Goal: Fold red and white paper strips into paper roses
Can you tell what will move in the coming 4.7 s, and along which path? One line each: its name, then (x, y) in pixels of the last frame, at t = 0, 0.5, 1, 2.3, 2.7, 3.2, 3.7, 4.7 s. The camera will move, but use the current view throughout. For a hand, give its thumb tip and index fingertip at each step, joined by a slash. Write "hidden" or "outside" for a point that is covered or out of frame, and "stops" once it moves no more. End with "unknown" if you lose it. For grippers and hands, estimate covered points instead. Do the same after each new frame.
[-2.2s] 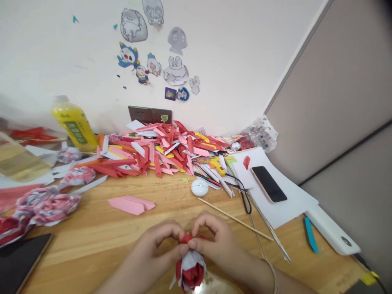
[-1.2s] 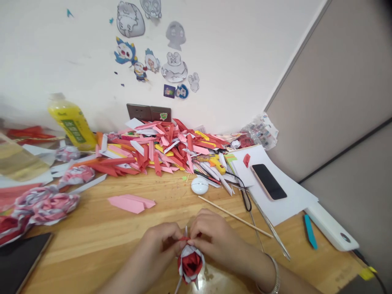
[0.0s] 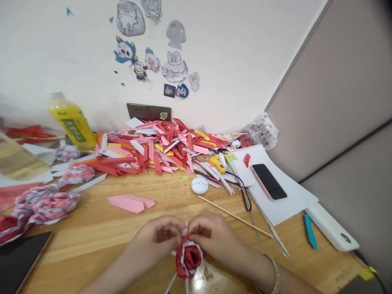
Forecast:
red and white paper rose: (189, 256) (187, 262) (185, 256) (181, 258) (177, 251) (180, 240) (190, 243) (191, 243)
left hand: (187, 237)/(187, 236) (191, 238)/(179, 242) (192, 232)/(178, 241) (182, 225)/(176, 241) (179, 221)/(172, 236) (178, 216)/(177, 226) (188, 234)/(193, 226) (182, 245)/(190, 240)
right hand: (188, 237)/(185, 242) (187, 237)/(184, 251) (187, 236)/(182, 246) (179, 261)/(175, 258) (178, 285)/(170, 249) (193, 219)/(191, 218) (192, 225)/(190, 223) (192, 232)/(192, 234)

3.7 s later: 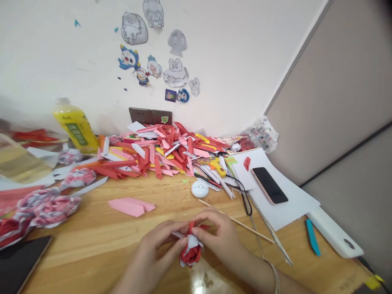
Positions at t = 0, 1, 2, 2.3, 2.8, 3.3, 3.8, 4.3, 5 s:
red and white paper rose: (190, 247) (191, 248) (190, 264) (187, 268) (187, 267) (186, 268) (186, 268) (187, 272) (181, 272)
left hand: (188, 238)/(193, 231) (181, 250)/(190, 245) (190, 246)/(185, 256) (193, 244)/(182, 253) (184, 243)/(180, 258) (183, 247)/(179, 256) (181, 250)/(182, 256) (181, 252)/(182, 260) (190, 241)/(177, 248)
right hand: (192, 229)/(190, 227) (192, 237)/(192, 239) (187, 248)/(191, 249) (186, 247)/(192, 244) (186, 248)/(194, 252) (186, 249)/(195, 254) (190, 249)/(193, 253) (185, 247)/(191, 256) (187, 253)/(182, 262)

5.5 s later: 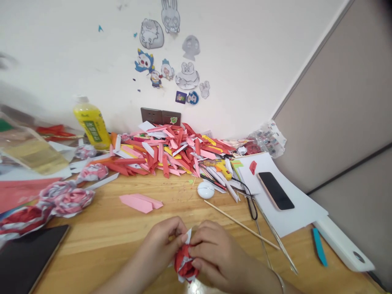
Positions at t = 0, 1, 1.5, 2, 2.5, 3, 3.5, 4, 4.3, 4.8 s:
red and white paper rose: (186, 261) (199, 247) (194, 249) (201, 230) (198, 254) (198, 255) (195, 264) (194, 264) (191, 271) (190, 266)
left hand: (191, 234)/(183, 244) (194, 233)/(191, 236) (190, 236)/(199, 232) (191, 249)/(204, 233) (186, 245)/(194, 245) (188, 249)/(195, 259) (197, 244)/(192, 252) (191, 245)/(191, 261) (188, 248)/(187, 267) (190, 234)/(194, 226)
right hand: (195, 263)/(187, 266) (199, 229)/(198, 222) (197, 237)/(198, 234) (202, 227)/(202, 234) (194, 240)/(200, 246) (193, 241)/(198, 250) (190, 245)/(196, 244) (194, 247)/(193, 246) (194, 252)/(192, 256) (193, 247)/(194, 252)

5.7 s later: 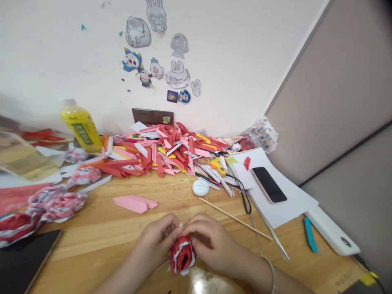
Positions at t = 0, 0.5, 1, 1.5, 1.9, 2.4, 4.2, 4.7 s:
red and white paper rose: (183, 254) (177, 261) (177, 254) (177, 249) (182, 229) (181, 218) (185, 222) (185, 222)
left hand: (183, 227)/(177, 237) (183, 232)/(186, 234) (181, 227)/(183, 230) (181, 224)/(179, 222) (173, 206)/(176, 205) (186, 232)/(183, 208) unknown
right hand: (193, 241)/(179, 241) (183, 243)/(176, 246) (186, 242)/(173, 249) (187, 242)/(172, 235) (192, 217)/(192, 223) (195, 216)/(192, 223) (213, 205)/(208, 208) (212, 205)/(206, 206)

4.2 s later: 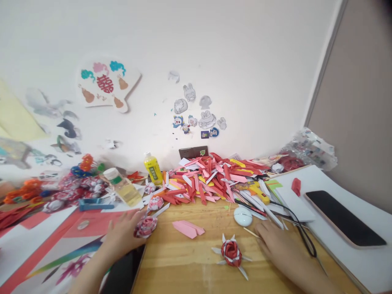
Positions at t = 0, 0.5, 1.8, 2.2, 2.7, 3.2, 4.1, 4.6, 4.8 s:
pink and white paper rose: (146, 226) (146, 226) (147, 224) (162, 218) (230, 248) (237, 256) (238, 262) (240, 264) (240, 266)
small pink and white paper rose: (156, 203) (157, 201) (160, 184) stops
right hand: (263, 237)/(257, 239) (261, 236)/(254, 237) (260, 236)/(253, 240) (260, 236)/(253, 238) (237, 268)/(231, 231) (254, 273)/(239, 240) (242, 258)/(244, 260) (249, 252)/(246, 260) (251, 255)/(248, 262)

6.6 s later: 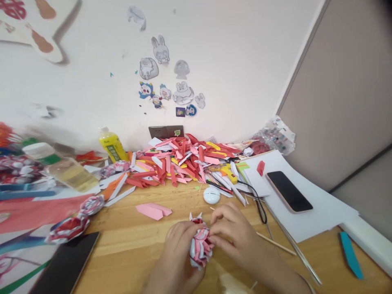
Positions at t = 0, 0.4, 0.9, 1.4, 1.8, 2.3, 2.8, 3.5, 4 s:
pink and white paper rose: (201, 246) (200, 245) (199, 241) (198, 241) (198, 240) (199, 242) (198, 241) (189, 228) (128, 202)
left hand: (196, 255)/(207, 230) (200, 253)/(205, 228) (197, 248)/(204, 226) (199, 247)/(203, 225) (195, 245)/(201, 224) (196, 244)/(202, 225) (196, 241)/(201, 226) (188, 231)/(188, 213) (137, 200)/(124, 196)
right hand: (208, 234)/(209, 240) (208, 238)/(211, 238) (207, 237)/(209, 244) (206, 249)/(205, 244) (206, 235)/(203, 243) (202, 239)/(203, 246) (200, 241)/(201, 248) (210, 234)/(205, 228) (217, 224)/(209, 227)

